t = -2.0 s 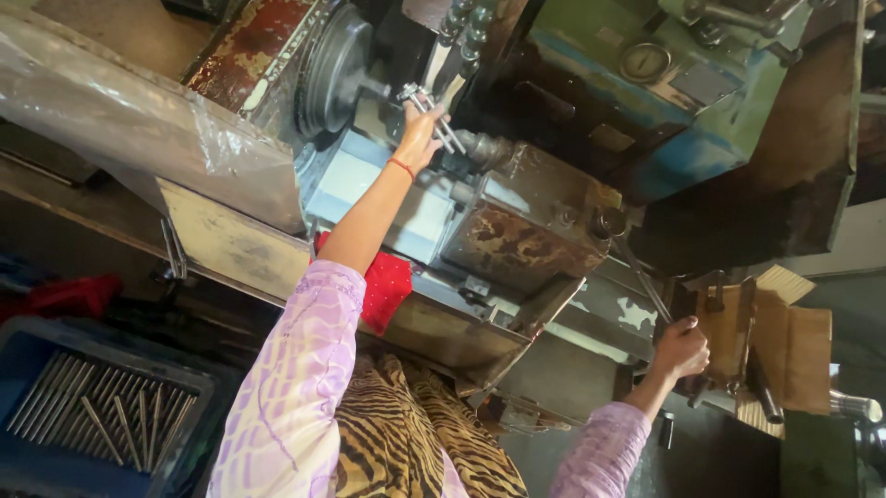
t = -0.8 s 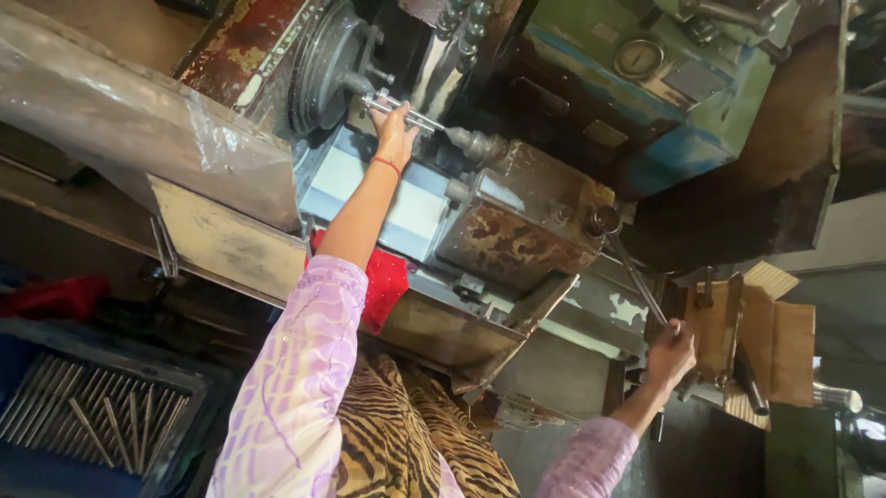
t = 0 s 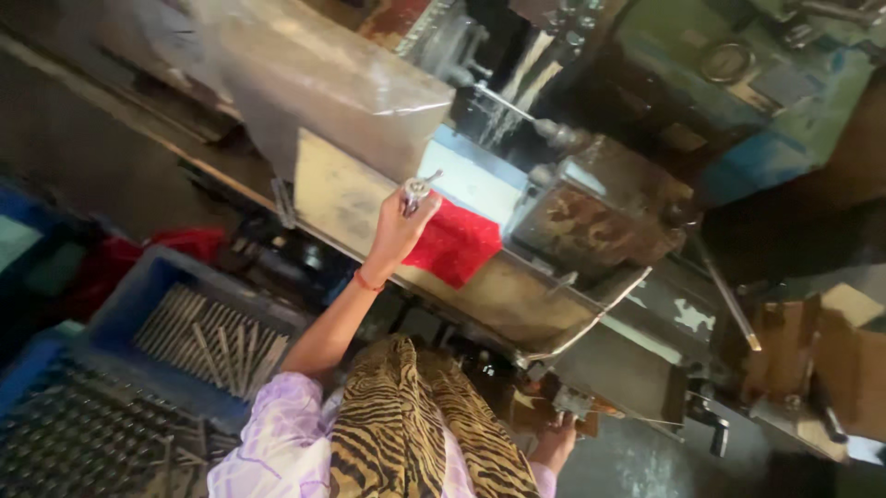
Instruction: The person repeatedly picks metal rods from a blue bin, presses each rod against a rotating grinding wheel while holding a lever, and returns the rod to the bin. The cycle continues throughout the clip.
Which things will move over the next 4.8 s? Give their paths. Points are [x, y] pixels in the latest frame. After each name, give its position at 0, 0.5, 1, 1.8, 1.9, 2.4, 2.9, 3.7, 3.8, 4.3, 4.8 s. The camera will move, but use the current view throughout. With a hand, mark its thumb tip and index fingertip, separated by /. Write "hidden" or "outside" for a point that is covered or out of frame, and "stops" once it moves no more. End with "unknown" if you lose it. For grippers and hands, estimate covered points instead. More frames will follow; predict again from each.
ring-shaped steel clamp with screw: [417, 188] [247, 326] [247, 316] [243, 381] [227, 377] [242, 345] [346, 326] [362, 372] [352, 368] [308, 357] [328, 398]
steel rod: [411, 205] [203, 363] [243, 324] [231, 393] [219, 386] [237, 357] [267, 360] hidden hidden hidden hidden
steel rod: hidden hidden hidden hidden hidden hidden hidden [188, 412] [209, 400] [292, 377] [292, 421]
left hand: [436, 197]/[427, 205] [262, 321]/[238, 322] [266, 306]/[266, 325] [254, 367]/[235, 383] [242, 362]/[238, 375] [255, 340]/[261, 346] [271, 357]/[273, 347] [205, 419]/[213, 421] [225, 398]/[228, 399] [309, 373]/[307, 346] [330, 422]/[325, 394]
right hand: [576, 410]/[563, 405] [461, 325]/[458, 320] [303, 312]/[299, 327] [290, 347]/[283, 356] [282, 350]/[271, 353] [277, 345]/[282, 329] [374, 350]/[378, 342] [382, 389]/[387, 377] [373, 385]/[378, 373] [337, 377]/[337, 364] [366, 382]/[351, 388]

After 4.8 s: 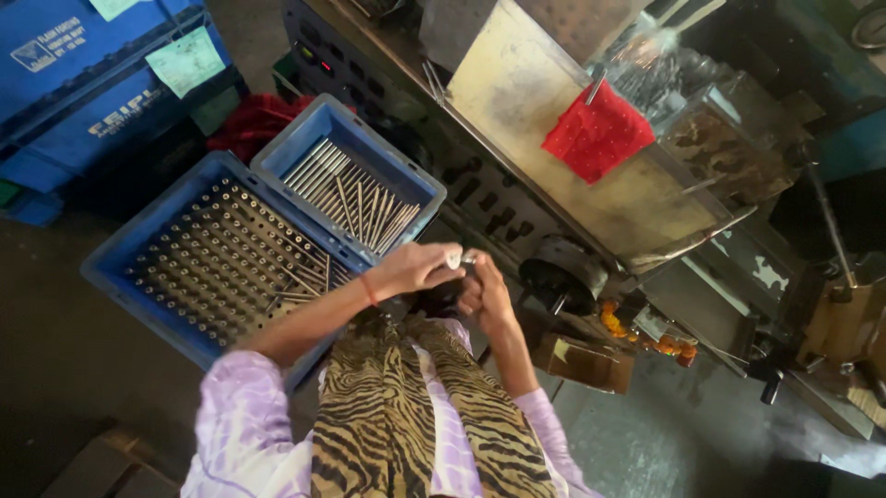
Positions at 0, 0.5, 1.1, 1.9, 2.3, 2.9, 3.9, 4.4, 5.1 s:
long steel machine lever: [831, 225] [831, 225] [831, 225] [831, 225] [831, 225] [831, 225] [831, 225] [798, 247] [793, 242]
ring-shaped steel clamp with screw: [457, 259] [454, 240] [457, 264] [441, 269] [429, 279] [303, 272] [570, 135] [621, 53] [612, 50]
steel rod: [432, 266] [418, 273] [432, 288] [410, 302] [396, 314] [317, 297] [532, 175] [624, 94] [616, 88]
left hand: [464, 274]/[466, 247] [467, 247]/[460, 246] [479, 276]/[469, 266] [464, 275]/[453, 274] [432, 274]/[427, 278] [294, 244]/[301, 268] [564, 138]/[555, 140] [643, 48]/[625, 41] [626, 44]/[618, 36]
right hand: [485, 256]/[470, 260] [476, 264]/[483, 258] [483, 290]/[486, 283] [476, 308]/[483, 318] [451, 305]/[457, 319] [430, 333]/[444, 346] [731, 257]/[729, 273] [811, 286]/[806, 302] [816, 293]/[795, 311]

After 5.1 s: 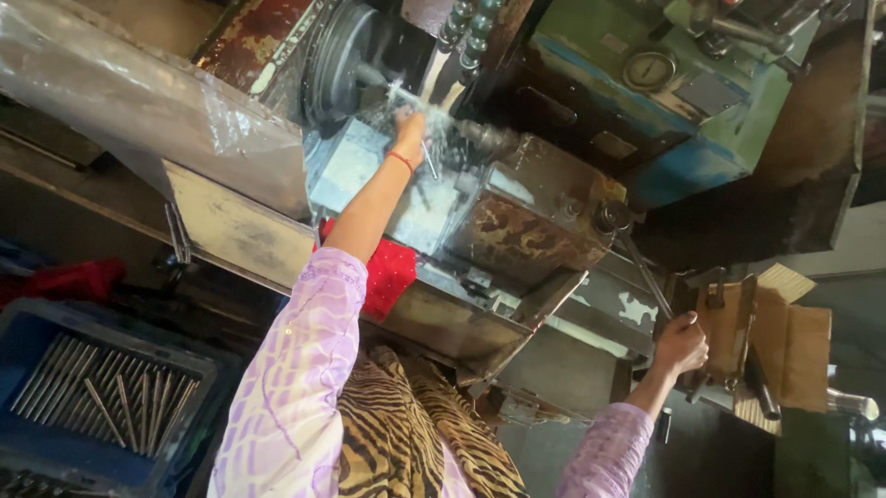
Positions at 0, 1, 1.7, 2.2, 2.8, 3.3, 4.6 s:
long steel machine lever: [647, 277] [647, 278] [646, 279] [659, 299] stops
ring-shaped steel clamp with screw: [406, 115] [416, 83] [391, 93] [393, 90] [393, 90] hidden hidden
ring-shaped steel clamp with screw: [395, 90] [406, 91] [378, 97] [379, 100] [372, 163] [233, 289] [263, 373]
steel rod: [429, 109] [437, 119] [405, 113] [407, 122] [371, 203] [244, 311] [278, 381]
steel rod: [425, 152] [445, 117] [422, 111] [427, 109] [427, 109] [427, 109] hidden
small flat metal key: hidden hidden hidden hidden hidden [511, 273] [157, 446]
left hand: [429, 96]/[421, 87] [451, 98]/[432, 74] [422, 88]/[395, 70] [409, 78]/[387, 72] [394, 176]/[383, 196] [216, 271]/[237, 289] [146, 369]/[140, 383]
right hand: [696, 304]/[685, 322] [700, 308]/[687, 321] [694, 311]/[683, 326] [688, 357]/[669, 359] [536, 414]/[535, 412] [504, 259]/[524, 270] [264, 376]/[272, 371]

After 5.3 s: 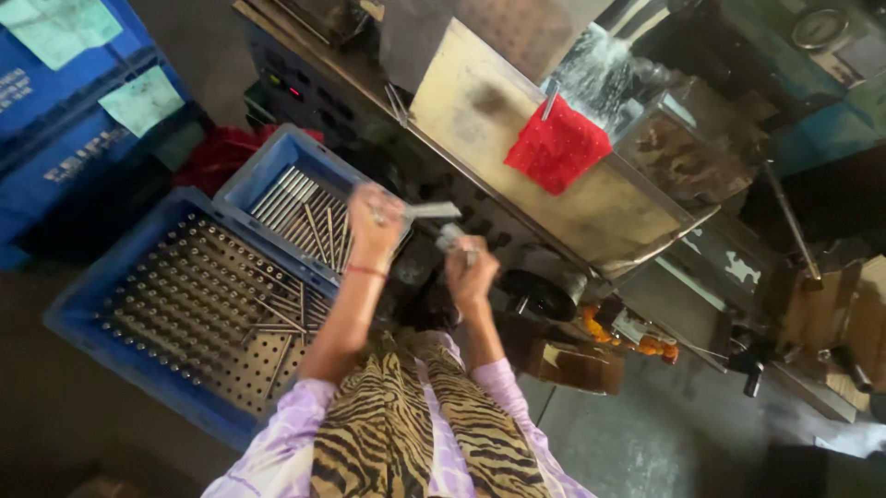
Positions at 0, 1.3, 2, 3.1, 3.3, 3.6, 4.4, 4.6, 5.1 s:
ring-shaped steel clamp with screw: [450, 238] [384, 241] [400, 187] [448, 259] [424, 252] [429, 237] [445, 245] [450, 250] [470, 246]
steel rod: [464, 252] [382, 243] [386, 228] hidden hidden hidden hidden hidden hidden
steel rod: hidden hidden hidden [293, 307] [365, 268] [412, 252] [413, 284] [428, 276] [450, 265]
small flat metal key: [426, 210] [647, 176] stops
left hand: [374, 184]/[366, 200] [400, 218]/[384, 238] [400, 227]/[388, 224] [305, 299]/[300, 297] [369, 265]/[367, 251] [426, 250]/[427, 228] [460, 251]/[454, 253] [471, 258]/[463, 255] [491, 259]/[483, 257]
right hand: [463, 234]/[464, 234] [425, 219]/[412, 228] [431, 201]/[428, 195] [470, 268]/[471, 261] [452, 259]/[450, 253] [456, 250]/[452, 244] [471, 266]/[475, 268] [476, 273]/[484, 272] [486, 280]/[493, 286]

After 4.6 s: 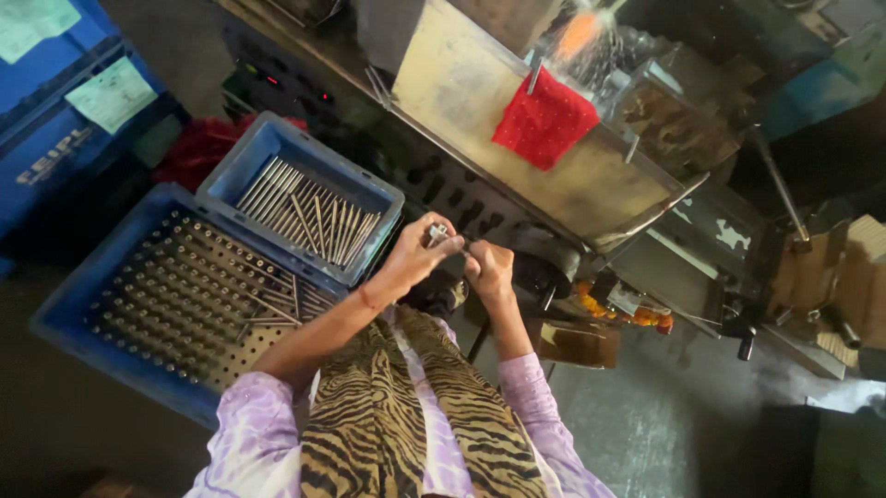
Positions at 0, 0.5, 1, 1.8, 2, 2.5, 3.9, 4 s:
long steel machine lever: [782, 185] [782, 185] [782, 185] [782, 161] [776, 187] [764, 187] [772, 180] [772, 181]
ring-shaped steel clamp with screw: [438, 232] [458, 228] [489, 211] [598, 55] [573, 31] [564, 31] [591, 1] [584, 5]
steel rod: [417, 260] [437, 249] [454, 251] [579, 100] [573, 72] [565, 71] [599, 37] [594, 37]
left hand: [460, 240]/[451, 237] [480, 240]/[471, 238] [510, 217]/[499, 218] [618, 46]/[608, 51] [607, 14]/[586, 13] [593, 15]/[576, 12] [617, 1]/outside [611, 3]/outside
right hand: [465, 255]/[473, 254] [475, 261]/[484, 267] [511, 253]/[531, 264] [776, 183]/[777, 193] [804, 206]/[803, 224] [798, 221]/[781, 247] [807, 226]/[788, 247] [806, 226]/[788, 247]

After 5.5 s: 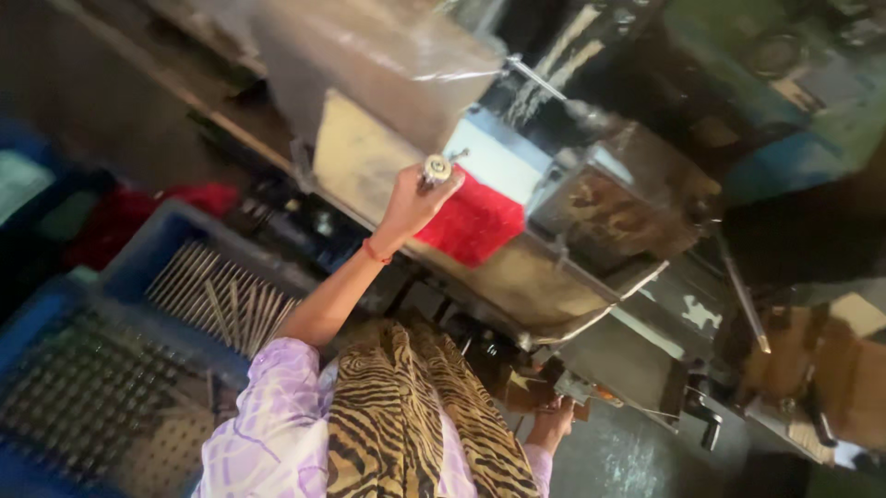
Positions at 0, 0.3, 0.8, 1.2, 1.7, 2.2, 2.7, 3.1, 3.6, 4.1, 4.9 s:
ring-shaped steel clamp with screw: [438, 167] [336, 231] [252, 273] [234, 296] [268, 268] [373, 258] [387, 296] [306, 309] [313, 325] [333, 334] [323, 359]
steel rod: [429, 181] [326, 236] [252, 275] [235, 297] [266, 278] [261, 320] hidden hidden hidden hidden hidden
steel rod: hidden hidden hidden hidden hidden hidden [221, 361] [274, 331] [296, 345] [301, 356] [299, 384]
left hand: [457, 179]/[447, 188] [356, 232]/[336, 231] [274, 255]/[268, 281] [256, 270]/[253, 295] [278, 268]/[283, 270] [271, 317]/[271, 308] [227, 352]/[223, 345] [274, 330]/[270, 310] [322, 336]/[312, 316] [334, 358]/[325, 337] [345, 380]/[334, 368]
right hand: [560, 387]/[548, 385] [472, 304]/[466, 305] [308, 263]/[306, 279] [294, 274]/[275, 271] [295, 276]/[298, 263] [390, 280]/[398, 271] [404, 315]/[411, 307] [341, 322]/[340, 311] [354, 335]/[352, 326] [382, 317]/[370, 344] [357, 388]/[369, 371]

